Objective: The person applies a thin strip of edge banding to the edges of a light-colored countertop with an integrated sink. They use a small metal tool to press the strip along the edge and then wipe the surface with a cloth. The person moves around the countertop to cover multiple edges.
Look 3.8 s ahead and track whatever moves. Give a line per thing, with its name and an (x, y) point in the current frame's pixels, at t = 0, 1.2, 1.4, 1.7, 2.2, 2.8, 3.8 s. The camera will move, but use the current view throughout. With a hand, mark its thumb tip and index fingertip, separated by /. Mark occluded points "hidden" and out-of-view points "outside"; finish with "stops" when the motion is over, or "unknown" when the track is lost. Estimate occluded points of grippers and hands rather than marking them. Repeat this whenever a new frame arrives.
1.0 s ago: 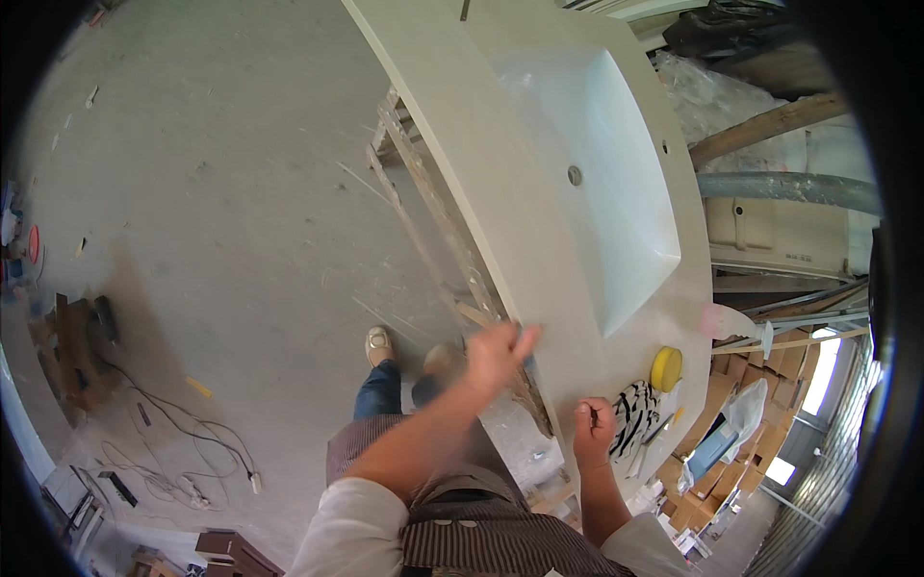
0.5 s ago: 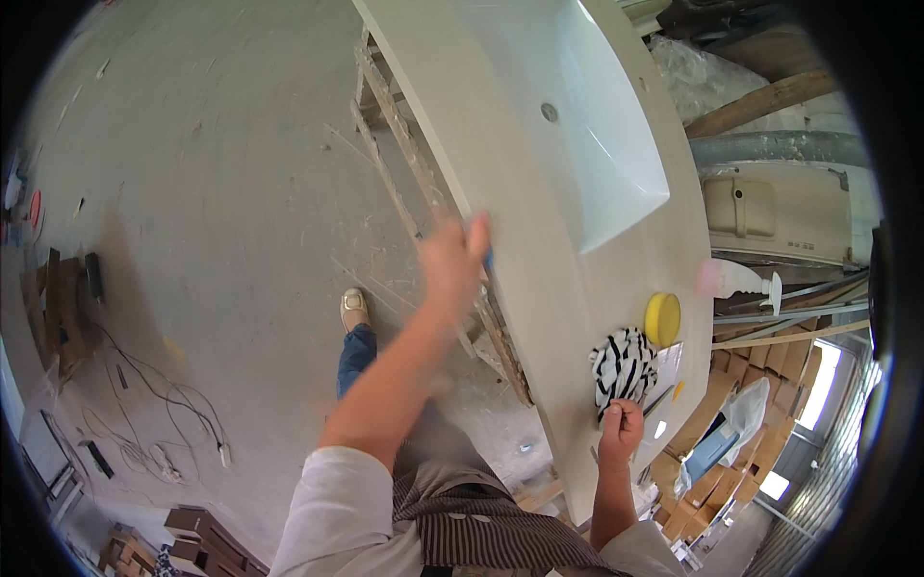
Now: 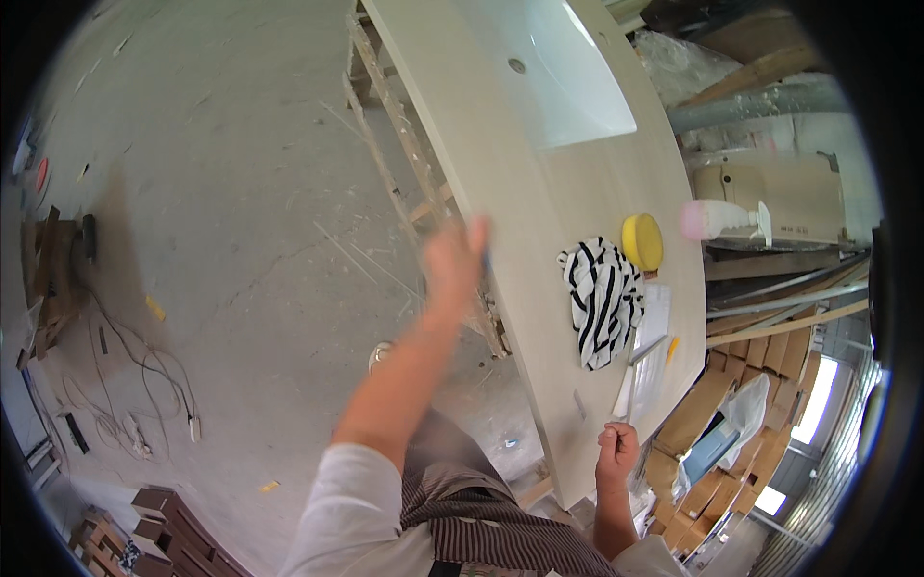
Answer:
small blue and white sanding block: (485, 260) (529, 487) (532, 505) (532, 507) (560, 482) (559, 476) (560, 474)
left hand: (487, 223)/(466, 252) (555, 493)/(539, 492) (535, 500)/(526, 500) (526, 503)/(523, 507) (502, 485)/(497, 488) (478, 485)/(472, 488) (479, 486)/(477, 490)
right hand: (605, 431)/(604, 430) (596, 506)/(595, 504) (564, 508)/(565, 501) (536, 505)/(534, 499) (555, 488)/(561, 478) (555, 482)/(568, 477) (553, 474)/(568, 471)

